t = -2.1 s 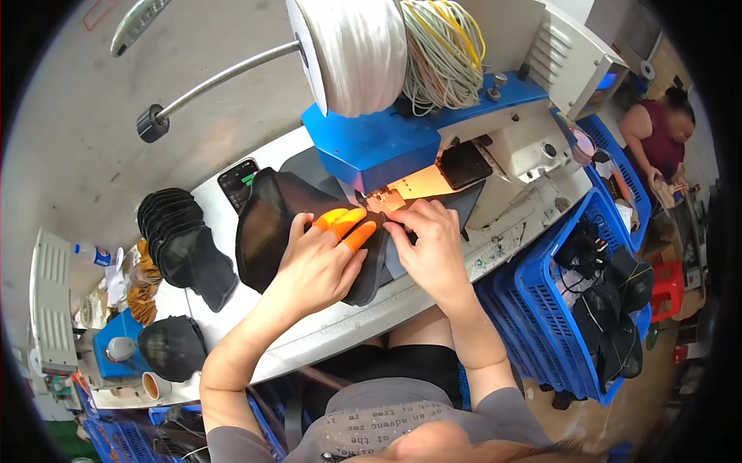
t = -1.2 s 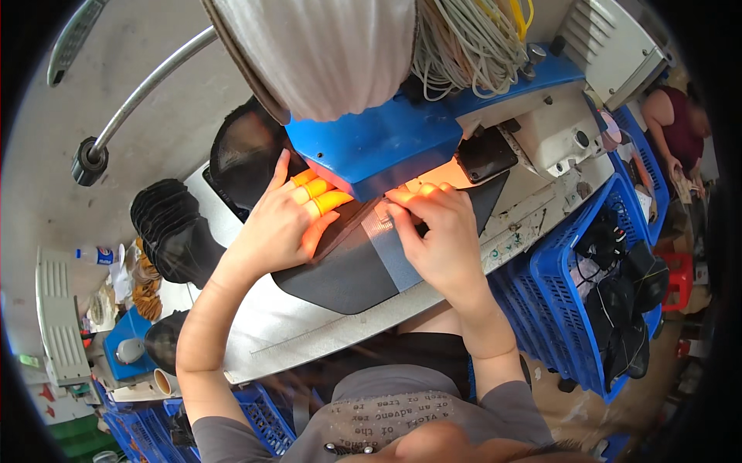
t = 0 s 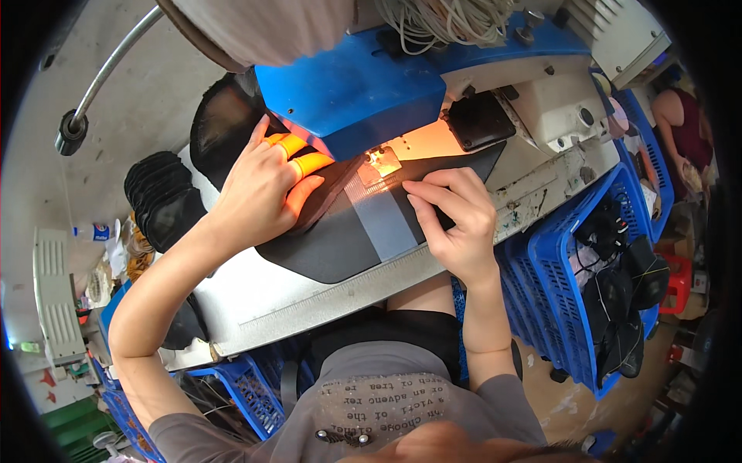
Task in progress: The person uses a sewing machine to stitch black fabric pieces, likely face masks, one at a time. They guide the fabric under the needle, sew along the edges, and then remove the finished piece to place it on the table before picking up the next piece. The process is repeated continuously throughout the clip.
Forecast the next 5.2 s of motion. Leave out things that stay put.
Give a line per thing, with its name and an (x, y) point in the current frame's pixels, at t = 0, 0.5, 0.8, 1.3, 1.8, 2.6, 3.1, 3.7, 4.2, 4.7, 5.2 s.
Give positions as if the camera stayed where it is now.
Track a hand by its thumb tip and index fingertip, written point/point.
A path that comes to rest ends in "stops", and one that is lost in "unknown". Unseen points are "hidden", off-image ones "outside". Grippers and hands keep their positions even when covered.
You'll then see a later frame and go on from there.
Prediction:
black fabric piece with mesh panel: (246, 137) (243, 188) (254, 192) (240, 183) (247, 173) (252, 188) (243, 181) (240, 201) (254, 222) (249, 226) (259, 286)
left hand: (317, 180)/(323, 160) (323, 195)/(333, 162) (321, 216)/(329, 182) (320, 209)/(337, 169) (325, 212)/(343, 170) (320, 212)/(350, 181) (317, 202)/(344, 170) (316, 196)/(331, 165) (339, 194)/(329, 173) (324, 232)/(313, 193) (310, 324)/(309, 299)
right hand: (414, 198)/(412, 188) (411, 198)/(410, 190) (410, 198)/(408, 190) (409, 199)/(407, 189) (410, 200)/(407, 188) (397, 216)/(377, 195) (430, 215)/(416, 199) (429, 216)/(415, 199) (427, 217)/(413, 199) (428, 211)/(415, 197) (367, 300)/(377, 273)

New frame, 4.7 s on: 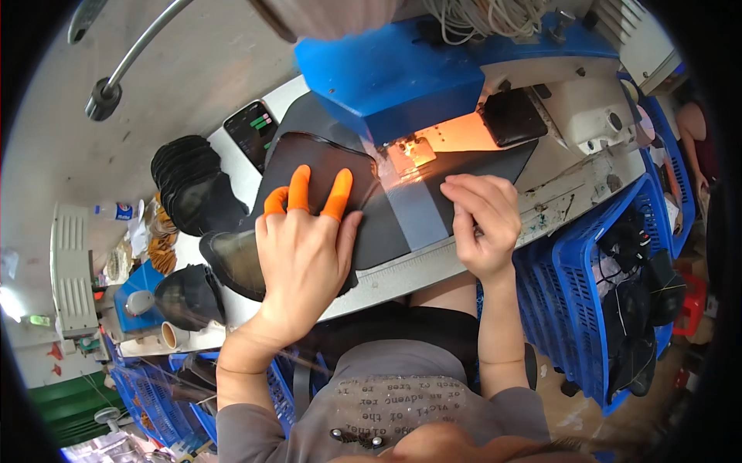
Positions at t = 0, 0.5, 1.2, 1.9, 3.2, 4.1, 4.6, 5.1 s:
black fabric piece with mesh panel: (278, 208) (281, 272) (330, 315) (344, 312) (342, 314) (338, 332) (323, 325) (180, 306)
left hand: (353, 219)/(345, 179) (331, 312)/(333, 286) (321, 324)/(324, 302) (333, 311)/(340, 293) (332, 311)/(341, 294) (327, 322)/(339, 315) (307, 313)/(315, 300) (210, 317)/(197, 301)
right hand: (458, 205)/(447, 189) (392, 291)/(404, 263) (349, 304)/(351, 293) (367, 276)/(373, 290) (365, 281)/(366, 280) (391, 316)/(389, 317) (407, 325)/(407, 326) (509, 254)/(519, 268)

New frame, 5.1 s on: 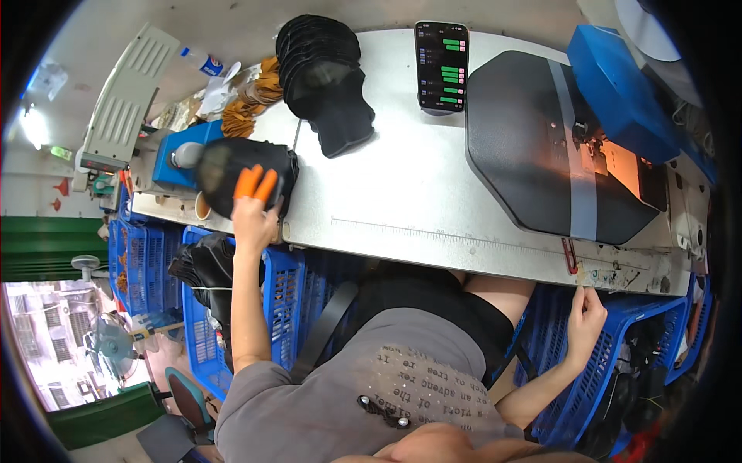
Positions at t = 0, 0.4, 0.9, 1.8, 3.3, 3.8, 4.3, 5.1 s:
black fabric piece with mesh panel: (246, 174) (261, 176) stops
black fabric piece with mesh panel: (330, 102) (330, 102) (353, 97) (500, 93) (494, 61) (492, 114) (496, 99) (473, 125)
left hand: (272, 202)/(268, 178) (349, 149)/(348, 126) (340, 88)/(331, 77) (538, 184)/(555, 163) (536, 137)/(541, 121) (541, 161)/(550, 142) (536, 152)/(553, 135) (547, 140)/(540, 121)
right hand: (580, 289)/(579, 306) (578, 304)/(585, 294) (554, 281)/(559, 263) (575, 178)/(581, 172) (591, 203)/(598, 198) stops

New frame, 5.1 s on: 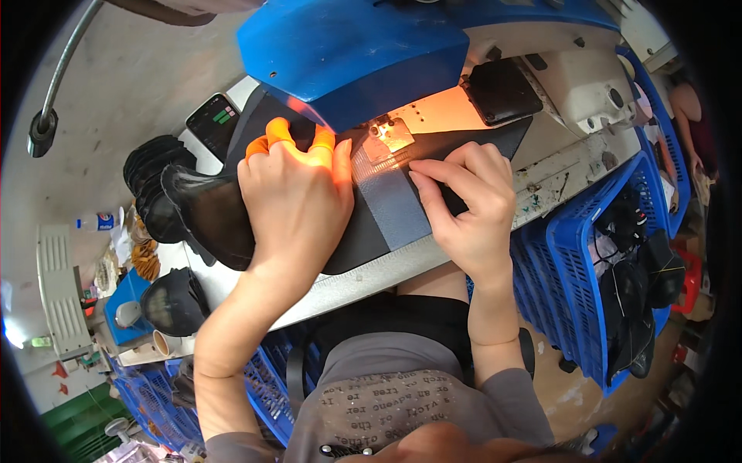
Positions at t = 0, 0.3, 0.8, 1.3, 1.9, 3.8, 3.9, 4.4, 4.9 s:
black fabric piece with mesh panel: (249, 203) (247, 206) (239, 265) (259, 300) (293, 318) (166, 315) stops
black fabric piece with mesh panel: (162, 214) (162, 214) (162, 214) (162, 214) (162, 214) (162, 214) (162, 214) (177, 221) (143, 262)
left hand: (336, 149)/(320, 134) (336, 137)/(316, 131) (346, 223)/(323, 188) (336, 299)/(336, 265) (301, 305)/(305, 288) (209, 313)/(186, 301) (210, 300)/(185, 290) (225, 238)/(216, 226) (144, 245)/(131, 243)
right hand: (419, 178)/(420, 170) (422, 176)/(423, 169) (423, 176)/(425, 171) (392, 273)/(385, 258) (342, 298)/(345, 287) (511, 223)/(519, 238) (514, 221)/(521, 236) (490, 226)/(489, 220) (471, 248)/(475, 244)

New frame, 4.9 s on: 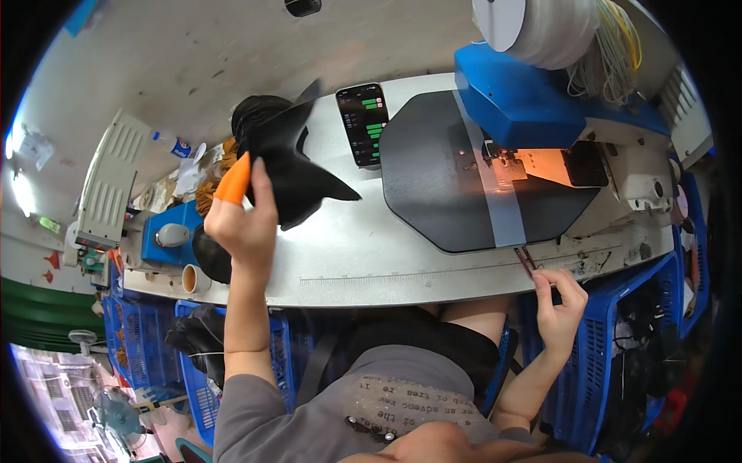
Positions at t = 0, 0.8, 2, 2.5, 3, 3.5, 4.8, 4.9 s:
black fabric piece with mesh panel: (288, 168) (411, 143) (424, 100) (415, 99) (417, 99) (412, 154) (390, 147) (385, 156)
left hand: (269, 164)/(258, 156) (466, 212)/(477, 187) (456, 171)/(471, 154) (452, 169)/(462, 151) (450, 168)/(455, 150) (462, 183)/(464, 161) (457, 167)/(454, 146) (455, 168)/(450, 148)
right hand: (535, 275)/(538, 273) (496, 199)/(502, 186) (511, 187)/(514, 179) (517, 203)/(520, 194) stops

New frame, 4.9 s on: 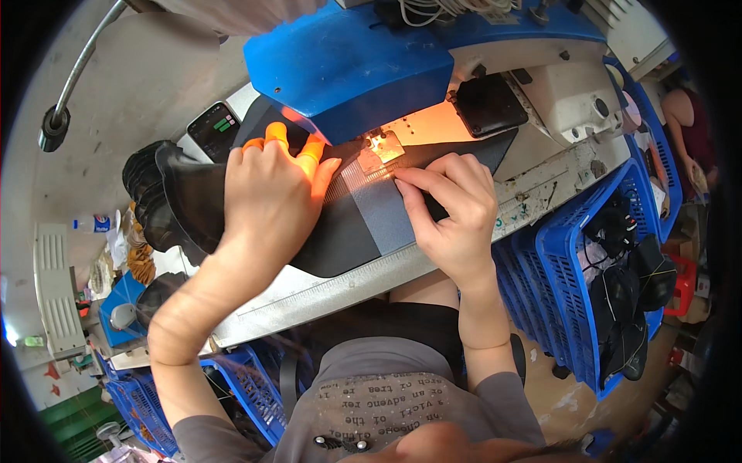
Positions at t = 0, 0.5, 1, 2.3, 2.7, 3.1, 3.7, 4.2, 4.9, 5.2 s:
black fabric piece with mesh panel: (232, 197) (246, 214) (254, 254) (316, 321) (139, 318) (157, 316) stops
black fabric piece with mesh panel: (160, 222) (160, 222) (160, 222) (160, 222) (160, 222) (160, 222) (151, 265) (263, 245) (250, 186) (244, 158)
left hand: (323, 167)/(311, 145) (330, 155)/(308, 147) (353, 273)/(318, 215) (302, 321)/(307, 292) (176, 334)/(161, 320) (219, 262)/(200, 248) (172, 241)/(173, 243) (362, 250)/(365, 233) (347, 211)/(343, 172) (340, 195)/(345, 156)
right hand: (405, 185)/(403, 175) (404, 183)/(402, 174) (409, 181)/(407, 175) (340, 292)/(338, 290) (381, 275)/(372, 267) (396, 246)/(389, 240) (391, 249)/(383, 244) (377, 221)/(378, 212) (378, 168)/(381, 158) (376, 159)/(379, 146)

